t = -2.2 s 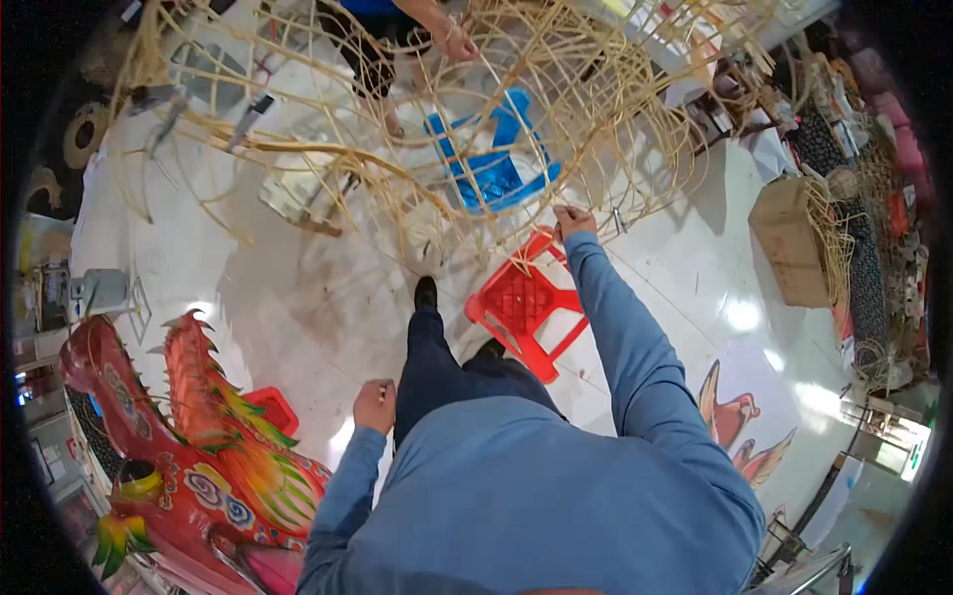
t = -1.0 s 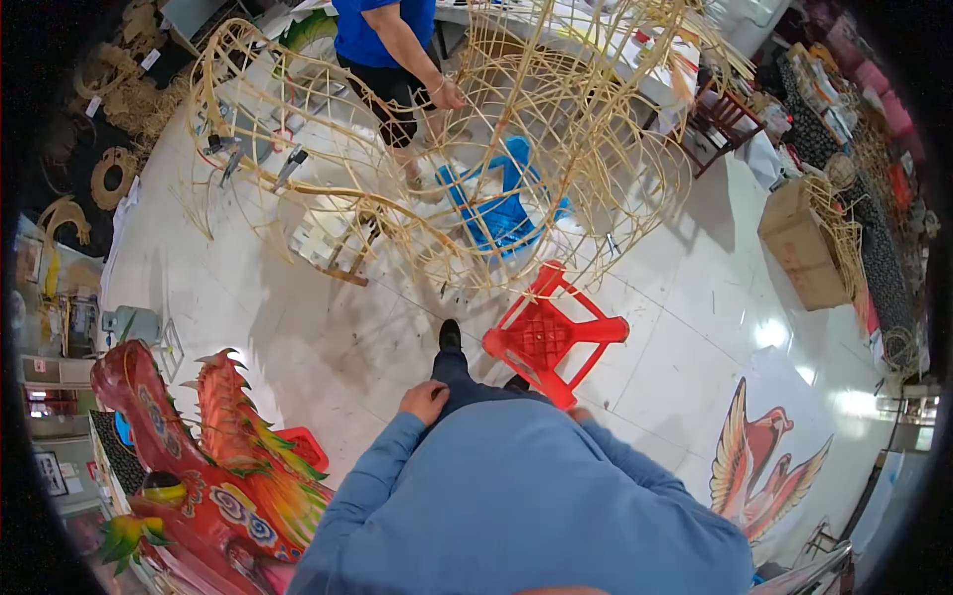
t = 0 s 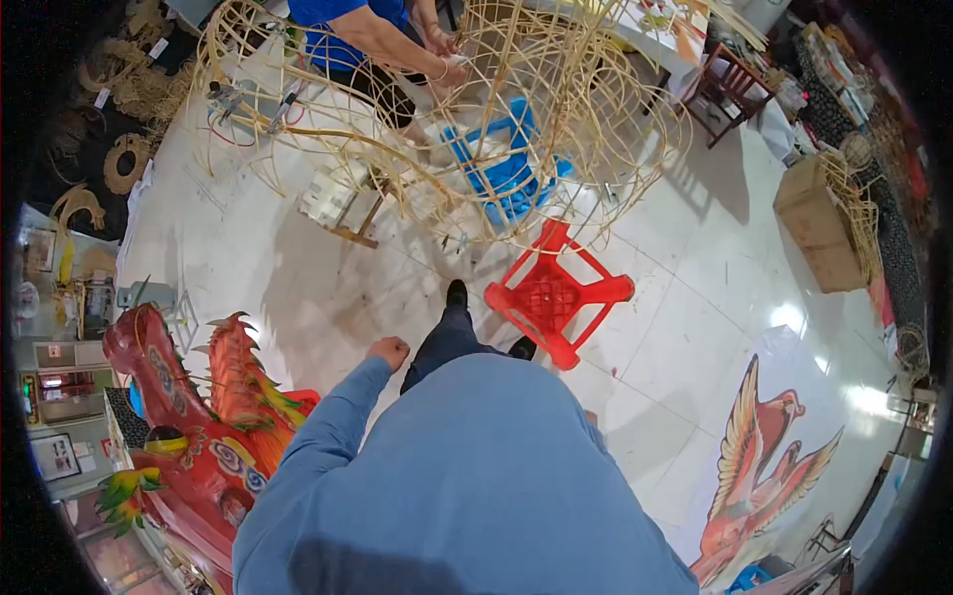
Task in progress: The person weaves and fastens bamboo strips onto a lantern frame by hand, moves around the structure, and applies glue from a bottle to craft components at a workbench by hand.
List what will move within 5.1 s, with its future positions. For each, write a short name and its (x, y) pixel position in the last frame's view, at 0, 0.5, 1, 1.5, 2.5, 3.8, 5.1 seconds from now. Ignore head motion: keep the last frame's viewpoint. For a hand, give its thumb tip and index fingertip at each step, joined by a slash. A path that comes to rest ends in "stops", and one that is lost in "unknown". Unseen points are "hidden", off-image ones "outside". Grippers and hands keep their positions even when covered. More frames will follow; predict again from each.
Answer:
left hand: (406, 349)/(404, 348) (403, 365)/(402, 365) (364, 421)/(366, 419) (337, 430)/(338, 428) (340, 428)/(342, 425) (145, 555)/(139, 565) unknown
right hand: (572, 415)/(575, 419) (584, 385)/(582, 389) (509, 403)/(513, 408) (476, 415)/(484, 415) unknown

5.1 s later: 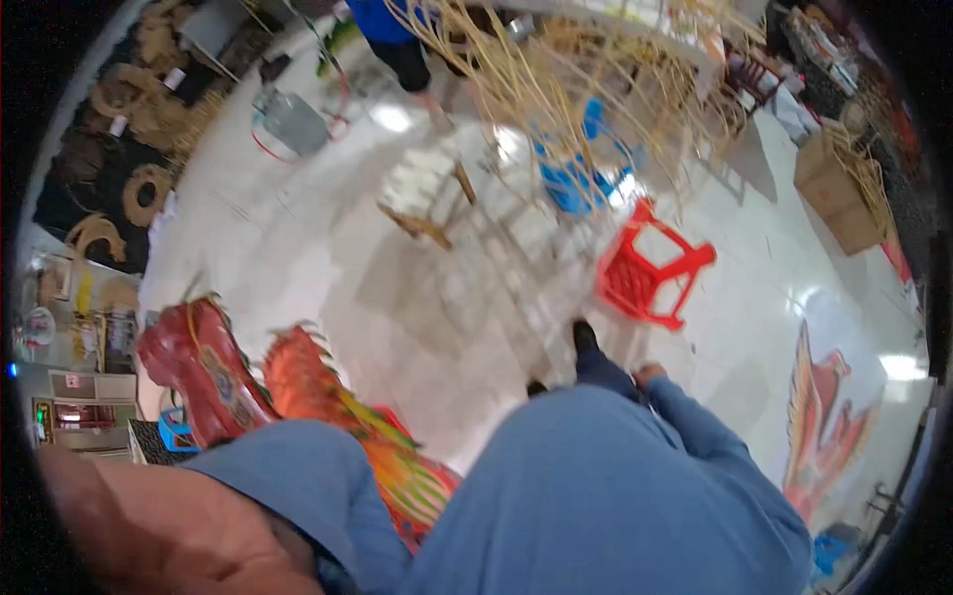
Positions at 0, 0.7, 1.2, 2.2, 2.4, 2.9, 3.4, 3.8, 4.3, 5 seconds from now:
right hand: (632, 374)/(640, 379) (631, 371)/(635, 375) (627, 374)/(631, 376) (655, 361)/(659, 362) (663, 329)/(663, 333) (696, 349)/(699, 359) (689, 320)/(692, 322) (652, 138)/(654, 130) (556, 49)/(565, 40) (550, 45)/(560, 37)

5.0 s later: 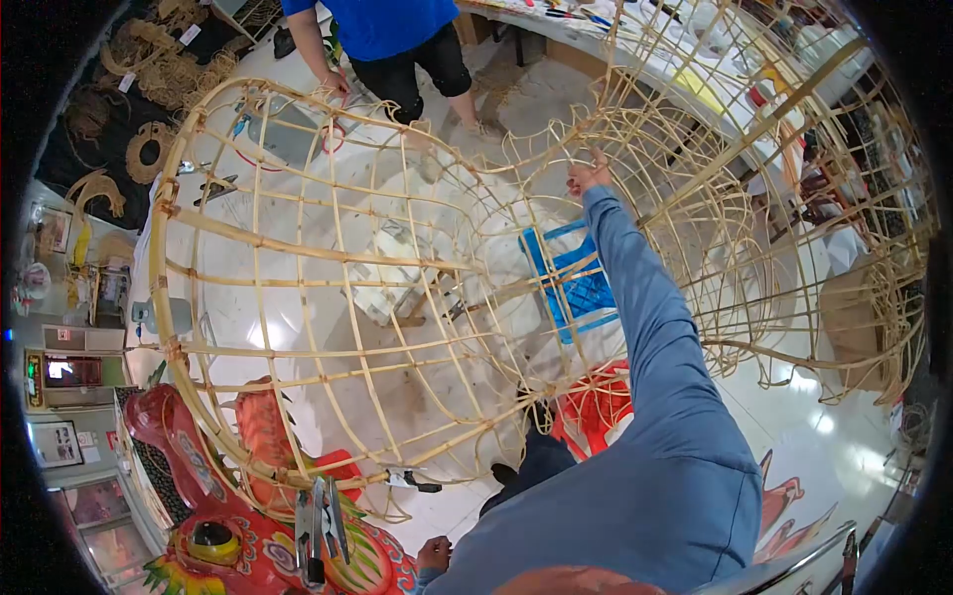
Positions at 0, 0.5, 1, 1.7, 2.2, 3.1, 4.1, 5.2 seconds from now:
left hand: (448, 542)/(447, 542) (446, 537)/(447, 538) (447, 541)/(449, 542) (437, 540)/(438, 539) (438, 559)/(439, 558) (475, 592)/(473, 589) outside outside
right hand: (567, 169)/(589, 148) (570, 173)/(597, 148) (549, 192)/(570, 173) (603, 313)/(602, 304) (558, 526)/(561, 520) (572, 555)/(574, 548) (660, 516)/(661, 521) (648, 511)/(646, 517)

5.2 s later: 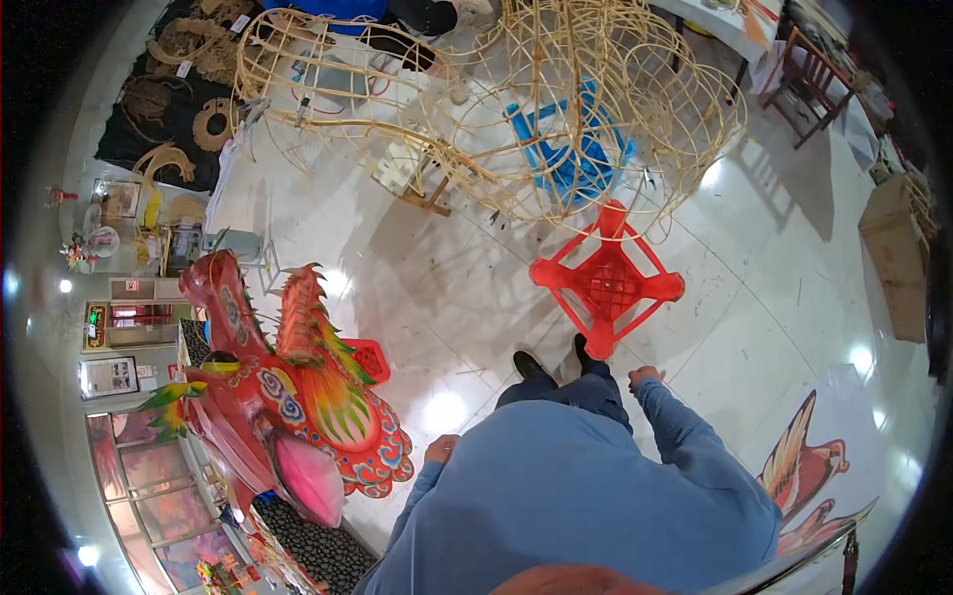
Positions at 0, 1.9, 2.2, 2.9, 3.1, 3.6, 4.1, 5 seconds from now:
left hand: (455, 443)/(456, 439) (466, 453)/(464, 449) (465, 455)/(463, 451) (464, 455)/(462, 452) (465, 455)/(464, 452) (464, 454)/(462, 451) (467, 450)/(469, 451) (467, 482)/(471, 482)
right hand: (634, 373)/(631, 382) (629, 365)/(630, 370) (629, 360)/(630, 364) (624, 358)/(625, 362) (626, 358)/(628, 363) (625, 356)/(626, 362) (632, 360)/(635, 356) (600, 370)/(604, 373)

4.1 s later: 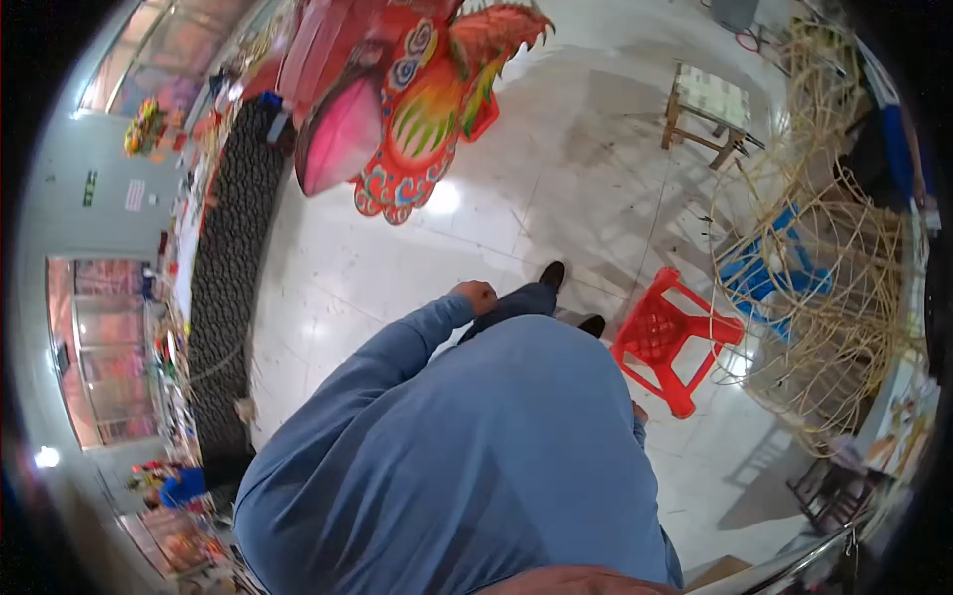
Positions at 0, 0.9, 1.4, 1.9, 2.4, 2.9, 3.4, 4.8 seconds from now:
left hand: (495, 299)/(491, 298) (447, 305)/(446, 306) (407, 290)/(410, 293) (419, 279)/(421, 282) (426, 281)/(427, 283) (433, 284)/(434, 284) (449, 269)/(451, 272) (452, 277)/(453, 280)
right hand: (624, 404)/(627, 405) (612, 383)/(609, 387) (568, 374)/(566, 378) (567, 376)/(564, 379) (575, 375)/(573, 378) (591, 382)/(587, 385) (597, 390)/(592, 392) (615, 381)/(608, 385)

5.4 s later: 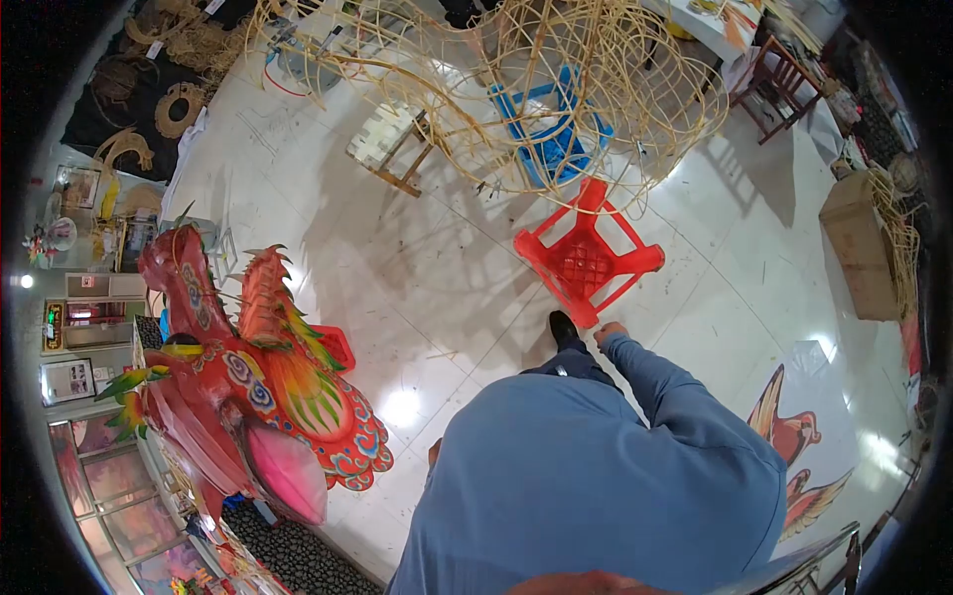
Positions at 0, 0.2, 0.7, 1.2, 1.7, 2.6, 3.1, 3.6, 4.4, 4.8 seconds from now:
left hand: (448, 441)/(452, 438) (448, 440)/(453, 438) (457, 435)/(459, 437) (482, 478)/(486, 476) (461, 500)/(467, 497) (513, 451)/(511, 450) (705, 352)/(698, 348) (747, 253)/(740, 254) (794, 92)/(789, 94) (760, 51)/(756, 53)
right hand: (598, 331)/(600, 337) (595, 331)/(600, 337) (603, 339)/(606, 335) (568, 302)/(574, 306) (519, 359)/(525, 362) (648, 395)/(652, 396) (774, 390)/(770, 396) (784, 341)/(783, 346) (808, 102)/(810, 109) (738, 20)/(741, 29)

